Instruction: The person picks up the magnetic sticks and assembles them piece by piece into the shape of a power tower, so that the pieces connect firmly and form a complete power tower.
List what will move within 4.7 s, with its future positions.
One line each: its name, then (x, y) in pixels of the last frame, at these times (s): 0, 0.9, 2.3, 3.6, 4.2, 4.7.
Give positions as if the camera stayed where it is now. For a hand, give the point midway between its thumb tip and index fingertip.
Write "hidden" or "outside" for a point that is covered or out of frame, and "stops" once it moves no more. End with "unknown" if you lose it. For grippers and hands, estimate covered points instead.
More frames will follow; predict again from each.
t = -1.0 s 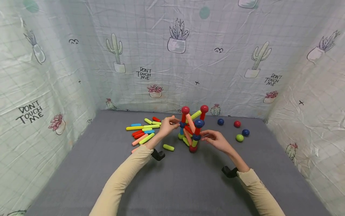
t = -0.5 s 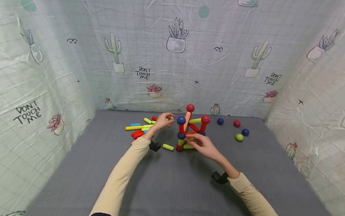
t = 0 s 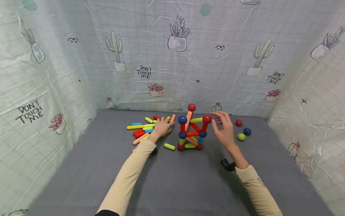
long orange stick: (172, 119) (171, 99) (198, 129) (195, 127) (193, 127) (196, 129)
short lime green stick: (169, 146) (169, 146) (169, 146) (169, 146) (173, 141) (196, 119)
left hand: (171, 126) (170, 104) (198, 129) (181, 135) (173, 143) (196, 121)
right hand: (212, 117) (209, 117) (208, 119) (203, 131) (207, 121) (206, 122)

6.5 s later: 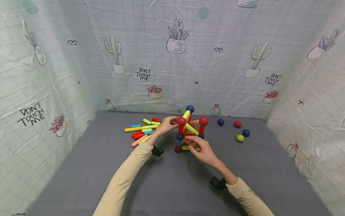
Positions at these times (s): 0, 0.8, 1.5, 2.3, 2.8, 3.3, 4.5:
short light blue stick: (148, 133) (148, 133) (148, 133) (148, 133) (153, 135) (179, 112) (195, 122)
left hand: (179, 123) (145, 148) (143, 132) (151, 127) (151, 133) (179, 116) (193, 123)
right hand: (187, 143) (205, 122) stops

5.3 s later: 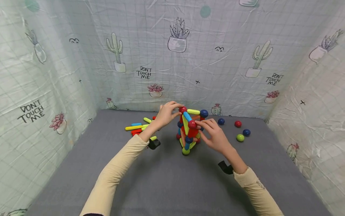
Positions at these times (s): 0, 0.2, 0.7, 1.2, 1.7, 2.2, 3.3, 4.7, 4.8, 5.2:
short lime green stick: (194, 112) (197, 114) (196, 115) (196, 115) (196, 114) (196, 114) (196, 116) (182, 115) stops
short lime green stick: hidden hidden hidden hidden (195, 121) (194, 120) (188, 120) (192, 119) stops
short lime green stick: (147, 120) (147, 120) (147, 120) (147, 120) (147, 120) (147, 120) (147, 120) (157, 101) (164, 98) (182, 100)
left hand: (182, 110) (186, 108) (148, 130) (152, 121) (193, 122) (192, 121) (180, 118) (157, 103) (164, 99) (177, 99)
right hand: (197, 128) (187, 127) (205, 123) (204, 125) (205, 125) (204, 125) (202, 128) (203, 120) stops

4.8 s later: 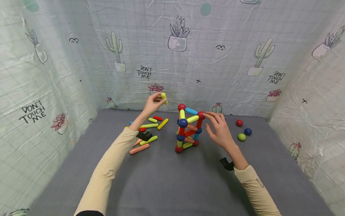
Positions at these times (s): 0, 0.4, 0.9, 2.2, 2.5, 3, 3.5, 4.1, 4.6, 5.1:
short lime green stick: (164, 98) (183, 99) stops
short lime green stick: (153, 120) (154, 121) (154, 121) (184, 115) stops
short red stick: (157, 118) (157, 118) (157, 118) (157, 118) (159, 119) (167, 100) (202, 106) stops
lime green ball: (241, 137) (241, 137) (241, 137) (241, 137) (241, 137) (241, 137) (241, 137) (241, 137) (213, 94) (205, 97)
left hand: (164, 98) (177, 99) (154, 119) (164, 109) (158, 120) (168, 103) (201, 106) (188, 109) (186, 118) (185, 117)
right hand: (204, 120) (203, 120) (200, 120) (200, 121) (200, 121) (204, 121) (232, 124) (239, 136) (212, 97) (220, 98)

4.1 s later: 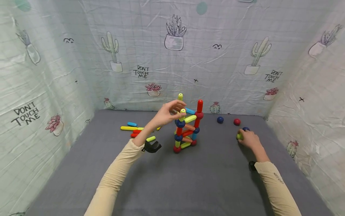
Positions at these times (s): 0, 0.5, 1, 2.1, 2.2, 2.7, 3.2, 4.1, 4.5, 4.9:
lime green ball: (239, 136) (210, 93) (202, 96) stops
dark blue ball: (220, 119) (220, 119) (220, 119) (207, 93) (186, 103) (182, 105) stops
dark blue ball: (246, 129) (246, 129) (246, 129) (246, 129) (246, 129) (246, 129) (245, 124) (179, 92) stops
left hand: (185, 109) (184, 118) (183, 117) (181, 117) (181, 118) (181, 116) (180, 117) (179, 116) (152, 130) (147, 140)
right hand: (237, 135) (209, 96) (218, 97) (207, 97) (189, 104) (239, 105) (242, 122) (179, 91) (196, 93) (196, 97)

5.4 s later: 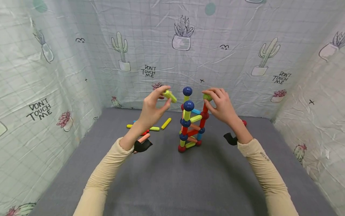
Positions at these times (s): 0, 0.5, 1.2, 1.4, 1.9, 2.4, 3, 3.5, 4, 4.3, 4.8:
short lime green stick: (186, 98) hidden hidden hidden (186, 99) (194, 98) (207, 108) stops
short lime green stick: (187, 115) hidden hidden hidden (188, 114) (181, 108) hidden hidden hidden hidden hidden
short red stick: (205, 107) (206, 108) (206, 108) (206, 108) (206, 106) (205, 110) (185, 111) (185, 111) (185, 111) (185, 113) hidden
lime green ball: (208, 96) (208, 96) (208, 96) (208, 96) (209, 96) (209, 100) (187, 101) (187, 101) (186, 101) hidden hidden
dark blue ball: (189, 106) hidden hidden hidden (190, 106) (182, 99) (190, 88) stops
dark blue ball: (187, 91) (188, 90) (188, 91) (188, 91) (187, 91) (195, 89) (208, 97) (208, 97) (207, 97) (212, 97) (212, 97)
long lime green stick: (170, 96) (200, 107) (200, 112) (199, 112) (199, 111) (193, 109) (189, 95) (189, 95) (189, 95) hidden hidden
long yellow stick: (166, 124) (166, 124) (166, 124) (166, 124) (166, 124) (166, 124) (166, 124) (167, 122) (176, 87) (198, 100) (201, 109)
left hand: (170, 95) (202, 106) (198, 107) (198, 108) (190, 110) (178, 116) (180, 108) (165, 125) (172, 91) (192, 100) (196, 104)
right hand: (202, 97) (203, 97) (203, 97) (204, 97) (209, 101) (207, 119) (189, 128) (217, 93) (207, 96) (211, 96) (211, 97)

